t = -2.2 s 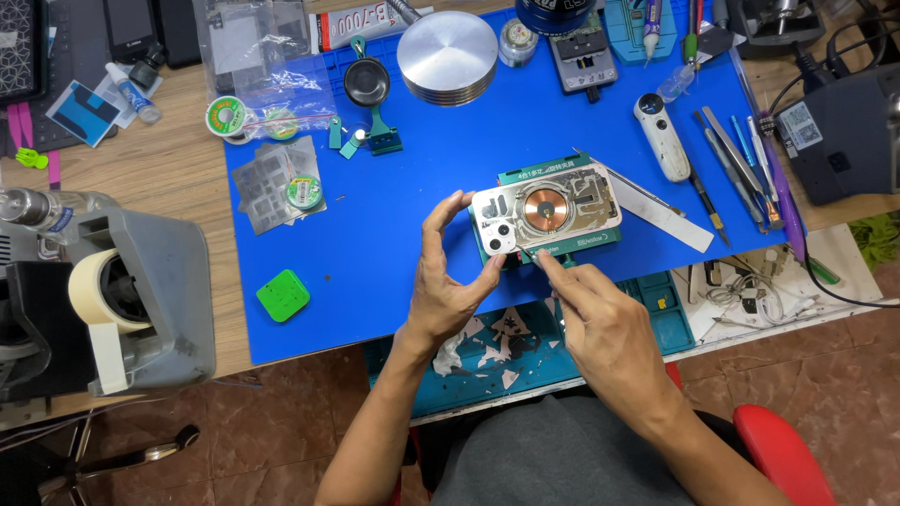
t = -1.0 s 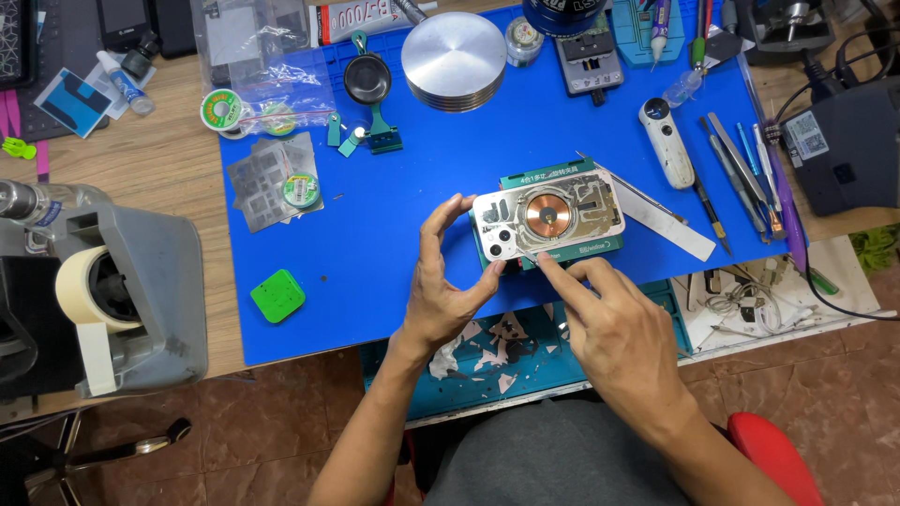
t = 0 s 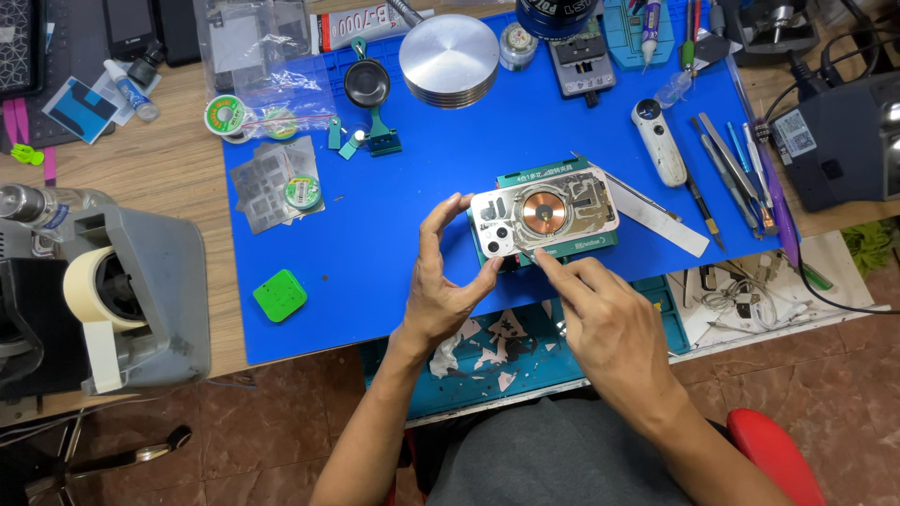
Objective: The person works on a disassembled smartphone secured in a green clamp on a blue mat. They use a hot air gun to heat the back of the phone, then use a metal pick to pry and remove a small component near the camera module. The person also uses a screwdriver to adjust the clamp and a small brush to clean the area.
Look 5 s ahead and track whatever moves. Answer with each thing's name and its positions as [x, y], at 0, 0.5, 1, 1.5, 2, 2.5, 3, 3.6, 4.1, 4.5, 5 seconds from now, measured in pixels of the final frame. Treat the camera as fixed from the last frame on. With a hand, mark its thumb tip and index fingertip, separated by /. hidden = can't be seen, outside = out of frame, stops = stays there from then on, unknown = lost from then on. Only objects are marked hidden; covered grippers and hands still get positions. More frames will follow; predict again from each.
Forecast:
smartphone in green clamp: [543, 215] [543, 215] [534, 222] [501, 230] [502, 229] [500, 228] [478, 258] [468, 253] [470, 241] stops
dark-handled metal scraper: [557, 287] [674, 179] [648, 186] [610, 264] [620, 303] [645, 274] [647, 244] [608, 187] [610, 146] stops
thin silver metal pick: [633, 191] [633, 191] [633, 191] [633, 191] [633, 191] [633, 191] [633, 191] [633, 191] [631, 125] [580, 199] [599, 202]
flat gray metal strip: [662, 222] [662, 222] [662, 222] [662, 222] [575, 291] [617, 264] [634, 254] [581, 245] stops
left hand: [500, 262]/[457, 198] [509, 307]/[485, 269] [490, 257]/[488, 227] [459, 171]/[484, 173] [444, 216]/[465, 205] [447, 200]/[470, 187] [468, 197]/[491, 209] [476, 188]/[488, 197] [506, 248]/[501, 188] [525, 250]/[507, 191] [538, 261]/[513, 190]
right hand: [571, 291]/[537, 257] [633, 169]/[628, 175] [606, 181]/[604, 221] [565, 251]/[544, 256] [592, 302]/[606, 267] [616, 275]/[614, 264] [639, 262]/[626, 226] [598, 212]/[583, 192] [633, 151]/[628, 144] [578, 231]/[557, 223] [579, 237]/[545, 221]

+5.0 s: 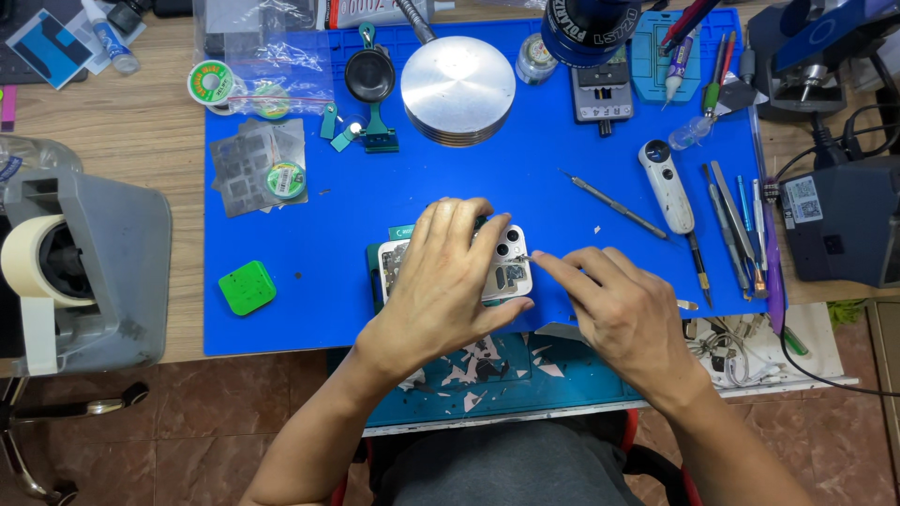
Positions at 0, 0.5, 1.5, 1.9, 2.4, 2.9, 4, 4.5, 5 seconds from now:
thin silver metal pick: [598, 277] [590, 283] [589, 286] [595, 272] [599, 272] [602, 274] [620, 272] [593, 299] [591, 298]
left hand: [524, 300]/[508, 222] [530, 294]/[513, 221] [515, 298]/[512, 267] [517, 293]/[516, 265] [516, 296]/[519, 266] [517, 301]/[519, 265] [517, 303]/[519, 265] [519, 305]/[517, 264] [510, 287]/[510, 256]
right hand: [570, 278]/[537, 257] [572, 282]/[531, 256] [568, 275]/[533, 257] [570, 270]/[531, 251] [567, 273]/[530, 257] [562, 271]/[529, 254] [580, 279]/[539, 258] [578, 303]/[535, 253] [554, 290]/[534, 251]

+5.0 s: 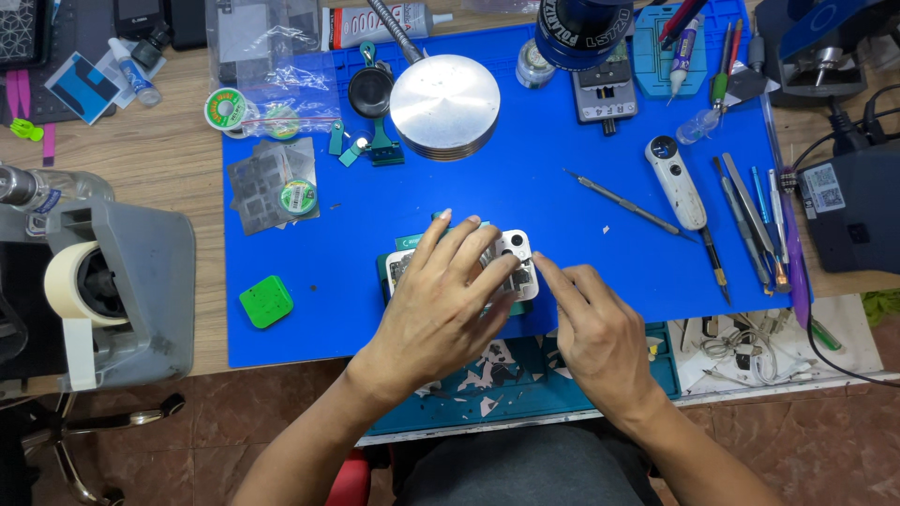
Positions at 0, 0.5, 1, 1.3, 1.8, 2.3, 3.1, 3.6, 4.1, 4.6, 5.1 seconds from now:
smartphone in green clamp: [460, 274] [460, 274] [460, 274] [460, 274] [460, 274] [460, 274] [460, 274] [460, 274] [461, 278] [494, 265] [535, 265]
thin silver metal pick: [586, 304] [586, 303] [586, 303] [587, 301] [627, 264] [582, 292] [578, 240] [576, 231] [553, 326] [588, 254] [593, 212]
left hand: [515, 293]/[513, 262] [501, 279]/[525, 252] [507, 296]/[526, 250] [509, 295]/[527, 252] [510, 304]/[520, 259] [482, 258]/[488, 235] [437, 278]/[434, 236] [475, 273]/[462, 227] [410, 194]/[453, 217] [418, 252]/[445, 234] [476, 299]/[487, 286]
right hand: [562, 293]/[539, 255] [559, 286]/[539, 254] [554, 290]/[536, 251] [561, 285]/[537, 252] [596, 263]/[593, 233] [555, 301]/[541, 272] [546, 238]/[524, 219] [554, 236]/[538, 214] [528, 319]/[503, 309] [568, 239]/[552, 244] [566, 189]/[540, 202]

